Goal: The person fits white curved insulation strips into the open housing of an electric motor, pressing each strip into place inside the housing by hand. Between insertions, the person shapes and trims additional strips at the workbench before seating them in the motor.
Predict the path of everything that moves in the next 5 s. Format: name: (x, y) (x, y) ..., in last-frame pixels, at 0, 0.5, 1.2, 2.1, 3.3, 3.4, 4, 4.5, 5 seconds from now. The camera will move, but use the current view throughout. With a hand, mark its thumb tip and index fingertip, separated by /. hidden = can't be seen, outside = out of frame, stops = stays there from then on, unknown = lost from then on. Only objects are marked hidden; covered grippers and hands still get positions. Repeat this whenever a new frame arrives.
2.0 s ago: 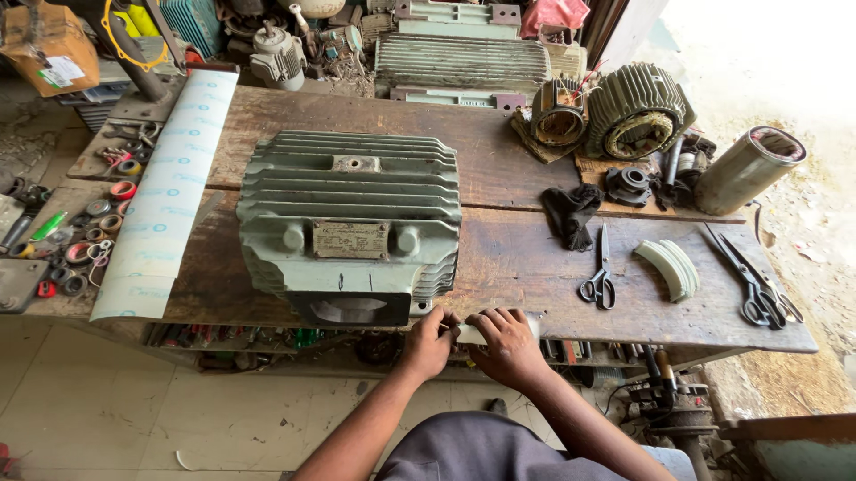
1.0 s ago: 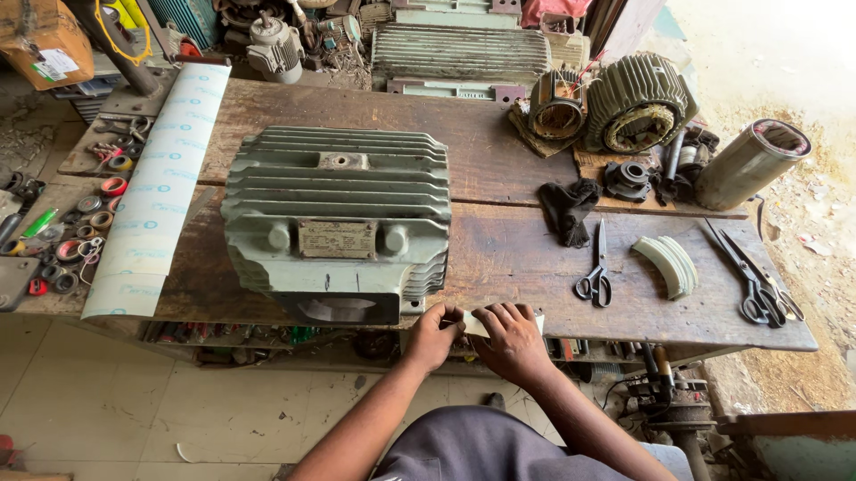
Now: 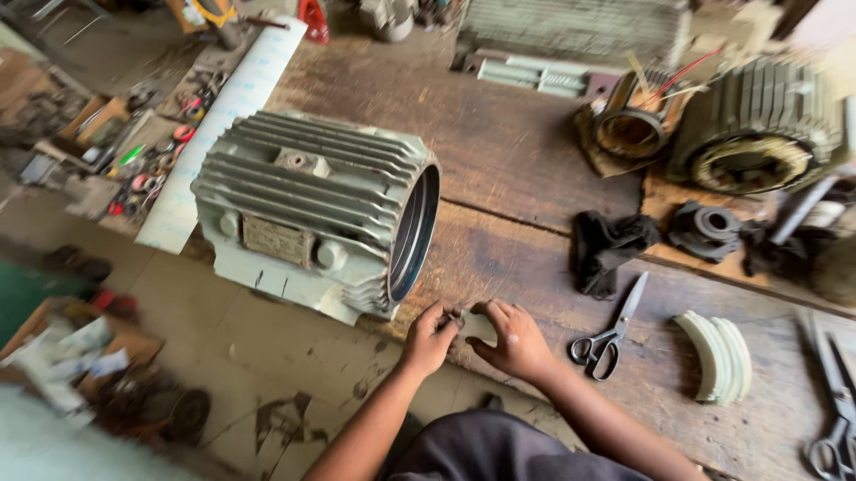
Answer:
white insulation strip: (483, 327) (465, 322) (477, 314) (482, 313) (485, 326) (481, 327) (486, 320) (504, 314) (497, 311)
left hand: (460, 321)/(458, 318) (442, 317)/(440, 313) (449, 318)/(449, 308) (459, 313)/(459, 310) (449, 321)/(451, 315) (449, 320)/(450, 314) (459, 334)/(458, 310) (453, 321)/(453, 315) (468, 321)/(467, 313)
right hand: (474, 344)/(476, 312) (459, 339)/(456, 308) (471, 336)/(464, 307) (478, 333)/(475, 300) (473, 338)/(472, 312) (472, 337)/(471, 313) (476, 334)/(479, 309) (481, 328)/(480, 308) (484, 327)/(491, 296)

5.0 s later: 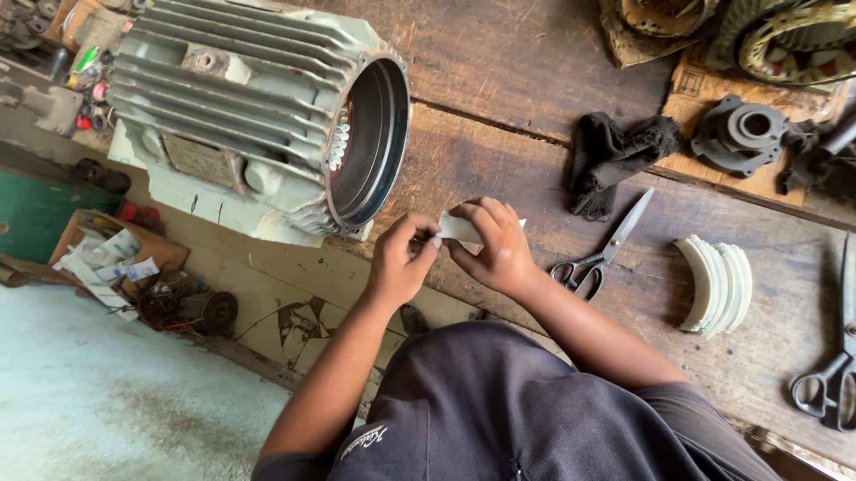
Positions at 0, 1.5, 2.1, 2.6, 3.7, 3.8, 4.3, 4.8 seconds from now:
white insulation strip: (467, 228) (445, 238) (442, 238) (445, 242) (386, 194) (370, 191) (370, 194) (389, 195)
left hand: (435, 238)/(434, 230) (422, 235)/(419, 224) (416, 234)/(415, 227) (415, 233)/(418, 229) (395, 250)/(384, 237) (396, 253)/(384, 235) (386, 269)/(376, 251) (389, 264)/(380, 256)
right hand: (452, 245)/(458, 212) (432, 255)/(427, 222) (429, 255)/(427, 223) (430, 252)/(430, 230) (362, 195)/(367, 184) (343, 191)/(348, 179) (327, 189)/(328, 179) (329, 181)/(333, 172)

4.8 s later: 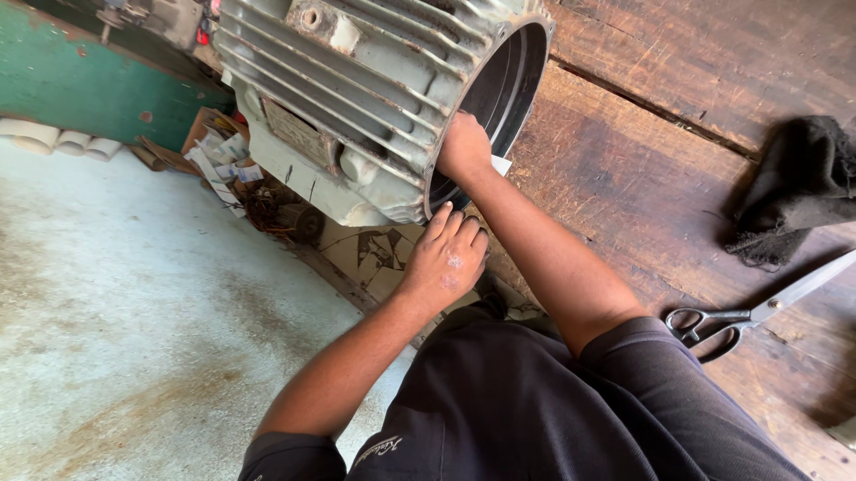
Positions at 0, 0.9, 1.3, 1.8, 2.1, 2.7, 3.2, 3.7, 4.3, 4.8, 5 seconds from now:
right hand: (432, 138)/(439, 127) (426, 151)/(421, 124) (428, 151)/(425, 127) (440, 162)/(433, 142) (441, 159)/(434, 144) (438, 157)/(437, 133) (437, 155)/(433, 132) (435, 153)/(431, 135) (443, 160)/(452, 154) (438, 166)/(448, 152) (441, 165)/(455, 163)

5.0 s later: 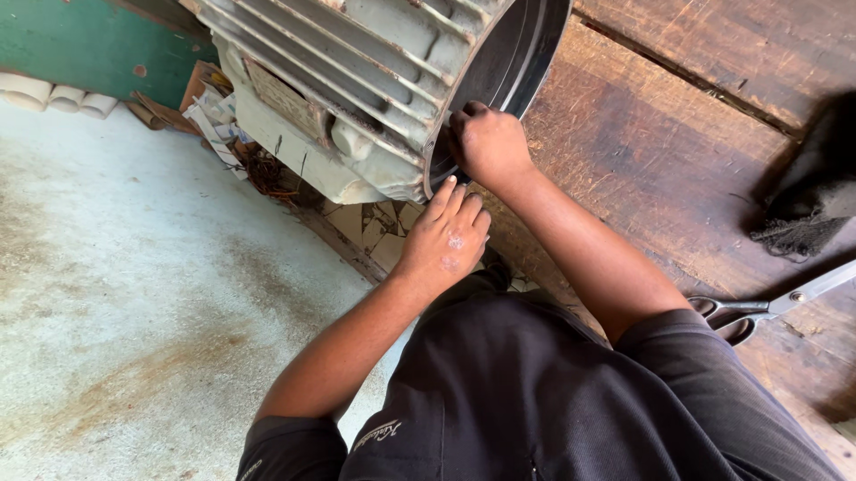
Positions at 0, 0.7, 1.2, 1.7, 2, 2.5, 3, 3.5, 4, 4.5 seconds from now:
right hand: (447, 133)/(462, 131) (443, 129)/(457, 124) (447, 138)/(451, 132) (447, 136)/(460, 125) (442, 137)/(449, 123) (457, 132)/(453, 123) (446, 122)/(452, 108) (442, 120)/(447, 115) (437, 117)/(443, 111) (437, 120)/(436, 106)

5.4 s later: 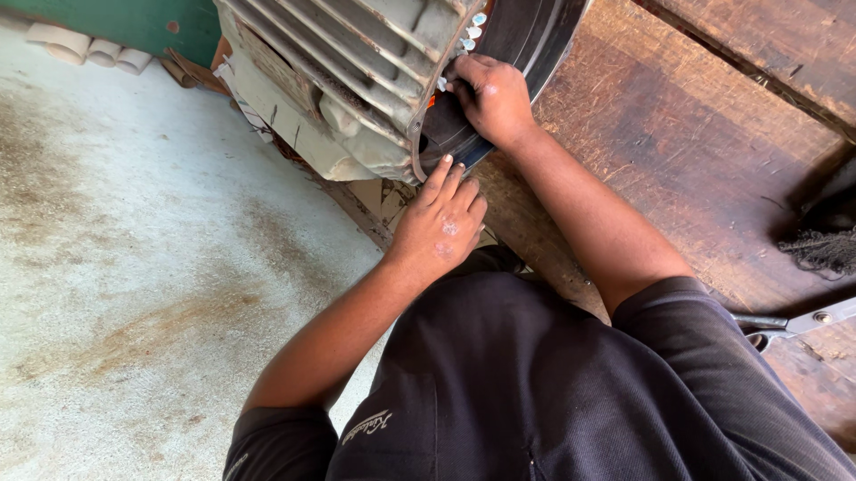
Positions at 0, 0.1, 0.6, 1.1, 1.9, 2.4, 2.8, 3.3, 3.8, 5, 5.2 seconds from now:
left hand: (477, 223)/(469, 198) (477, 224)/(470, 198) (480, 230)/(476, 201) (429, 239)/(428, 214) (211, 19)/(216, 13) outside (406, 73)/(416, 56) (402, 92)/(408, 80) (403, 89)/(401, 81) (415, 91)/(432, 102) (418, 100)/(440, 110)
right hand: (455, 85)/(456, 79) (456, 85)/(458, 78) (458, 82)/(462, 67) (499, 117)/(508, 119) (231, 92)/(203, 71) (232, 19)/outside (302, 48)/(311, 47) (339, 91)/(345, 97) (339, 87)/(347, 92) (342, 82)/(349, 87) (345, 82)/(353, 87)

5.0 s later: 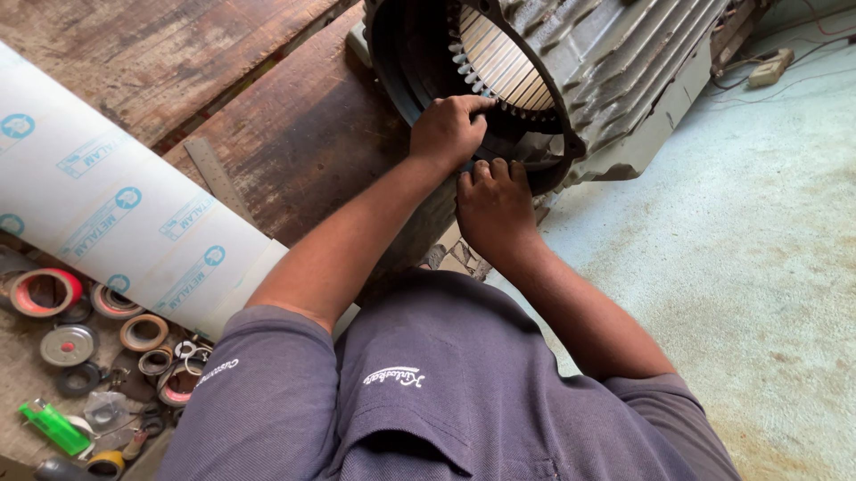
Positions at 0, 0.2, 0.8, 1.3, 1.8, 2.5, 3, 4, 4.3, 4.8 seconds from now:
left hand: (482, 118)/(492, 103) (483, 123)/(492, 102) (484, 114)/(487, 95) (487, 100)/(488, 100) (491, 107)/(492, 96) (476, 100)/(470, 97) (615, 255)/(614, 224) (628, 16)/(639, 29) (572, 18)/(577, 26) outside
right hand: (466, 198)/(474, 189) (466, 195)/(473, 185) (469, 184)/(473, 176) (470, 186)/(475, 180) (472, 187)/(478, 180) (456, 179)/(462, 164) (559, 255)/(576, 252) (624, 88)/(651, 29) outside outside

